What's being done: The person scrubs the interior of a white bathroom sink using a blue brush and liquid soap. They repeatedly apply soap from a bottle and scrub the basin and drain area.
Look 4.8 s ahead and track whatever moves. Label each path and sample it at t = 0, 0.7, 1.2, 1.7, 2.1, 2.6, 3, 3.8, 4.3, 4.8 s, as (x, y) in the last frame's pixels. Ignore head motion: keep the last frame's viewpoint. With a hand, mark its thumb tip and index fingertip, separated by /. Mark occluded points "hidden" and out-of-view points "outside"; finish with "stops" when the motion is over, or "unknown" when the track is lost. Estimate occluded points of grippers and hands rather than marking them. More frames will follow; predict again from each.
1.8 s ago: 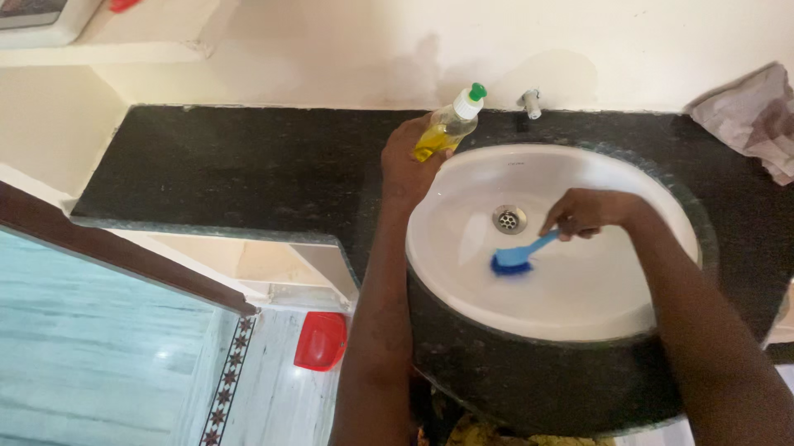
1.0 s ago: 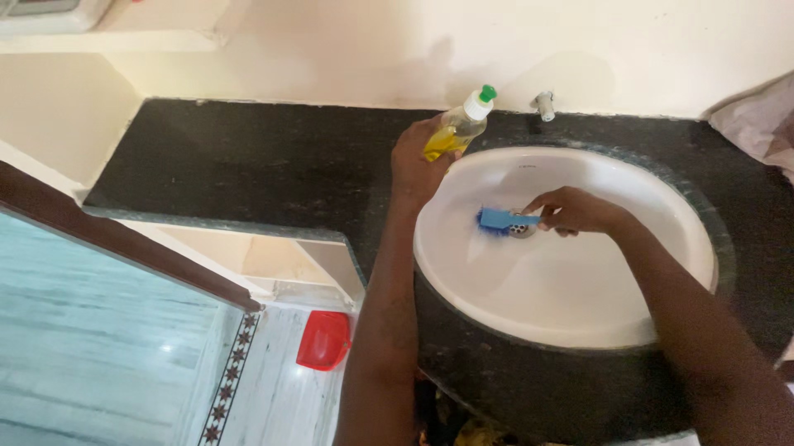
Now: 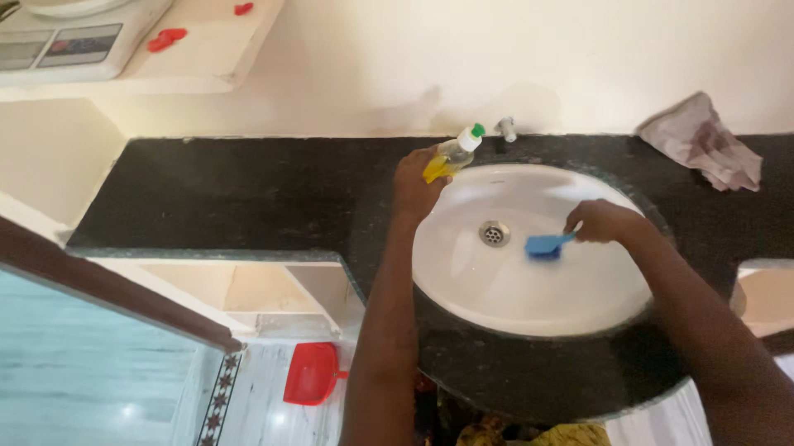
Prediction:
clear bottle of yellow dish soap with green cap: (452, 155) (470, 161) (463, 162) (459, 162) (462, 164) (467, 163) (460, 160) (419, 137) (434, 139) (439, 146)
blue scrub brush: (556, 242) (604, 251) (548, 296) (651, 308) (656, 299) (604, 330) (477, 295) (473, 184) (521, 169) (520, 169)
left hand: (448, 181)/(438, 147) (463, 187)/(456, 152) (458, 185)/(451, 151) (454, 186)/(447, 154) (456, 189)/(451, 155) (462, 186)/(453, 151) (458, 181)/(447, 146) (425, 158)/(403, 128) (434, 161)/(417, 129) (443, 168)/(425, 135)
right hand: (575, 243)/(565, 238) (614, 260)/(607, 249) (594, 294)/(578, 285) (680, 292)/(680, 289) (689, 287)/(697, 287) (638, 331)/(617, 330) (525, 312)/(501, 296) (502, 189)/(489, 181) (550, 174)/(530, 170) (530, 175)/(542, 178)

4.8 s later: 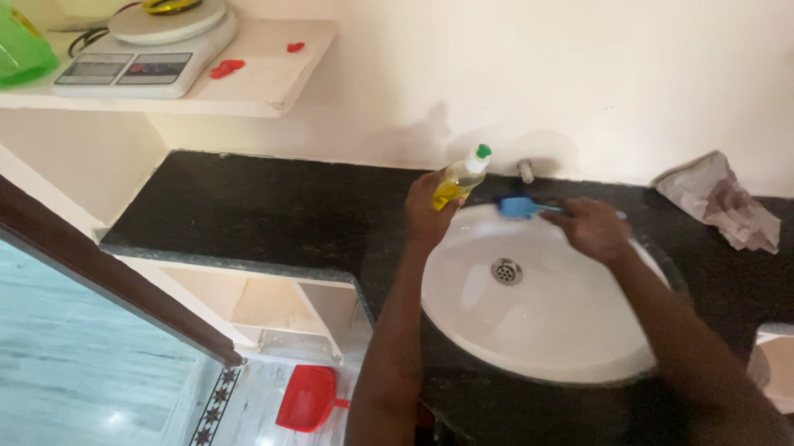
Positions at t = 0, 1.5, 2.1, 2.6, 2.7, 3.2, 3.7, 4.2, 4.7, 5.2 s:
clear bottle of yellow dish soap with green cap: (459, 180) (475, 190) (473, 188) (472, 187) (471, 186) (471, 188) (474, 195) (472, 195) (477, 194) (468, 190)
blue scrub brush: (535, 208) (686, 331) (656, 319) (667, 338) (664, 327) (679, 306) (664, 320) (612, 354) (592, 353) (581, 356)
left hand: (461, 201)/(447, 169) (472, 212)/(464, 183) (468, 211)/(461, 181) (467, 209)/(460, 181) (467, 209)/(460, 180) (468, 211)/(460, 180) (470, 217)/(463, 185) (468, 216)/(463, 185) (473, 215)/(466, 185) (465, 211)/(455, 180)
right hand: (544, 215)/(555, 219) (714, 345)/(701, 331) (679, 335)/(671, 321) (707, 360)/(693, 342) (696, 348)/(683, 332) (704, 335)/(699, 318) (690, 328)/(695, 323) (622, 342)/(639, 341) (603, 336)/(616, 337) (591, 341)/(604, 345)

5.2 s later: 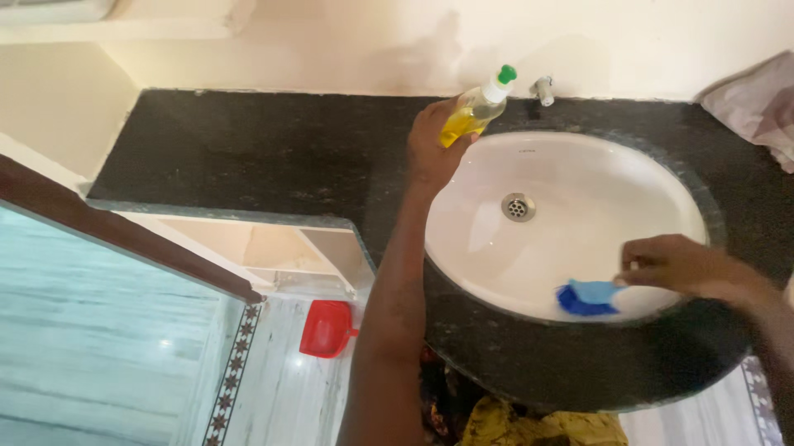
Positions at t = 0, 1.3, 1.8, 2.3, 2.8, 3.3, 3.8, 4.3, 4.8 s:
clear bottle of yellow dish soap with green cap: (475, 110) (495, 158) (485, 169) (486, 146) (491, 162) (498, 170) (499, 167) (490, 160) (489, 174)
blue scrub brush: (603, 292) (474, 216) (496, 226) (469, 219) (500, 214) (546, 198) (560, 210) (520, 192) (569, 206)
left hand: (472, 136)/(459, 99) (496, 174)/(487, 135) (488, 185)/(481, 150) (498, 160)/(476, 131) (500, 177)/(484, 146) (501, 184)/(491, 150) (504, 184)/(489, 150) (497, 176)/(479, 147) (495, 187)/(484, 151)
right hand: (616, 278)/(631, 281) (502, 237)/(481, 217) (531, 231)/(505, 221) (506, 237)/(485, 222) (533, 218)/(520, 206) (577, 207)/(565, 197) (583, 210)/(568, 199) (539, 204)/(531, 190) (599, 208)/(587, 199)

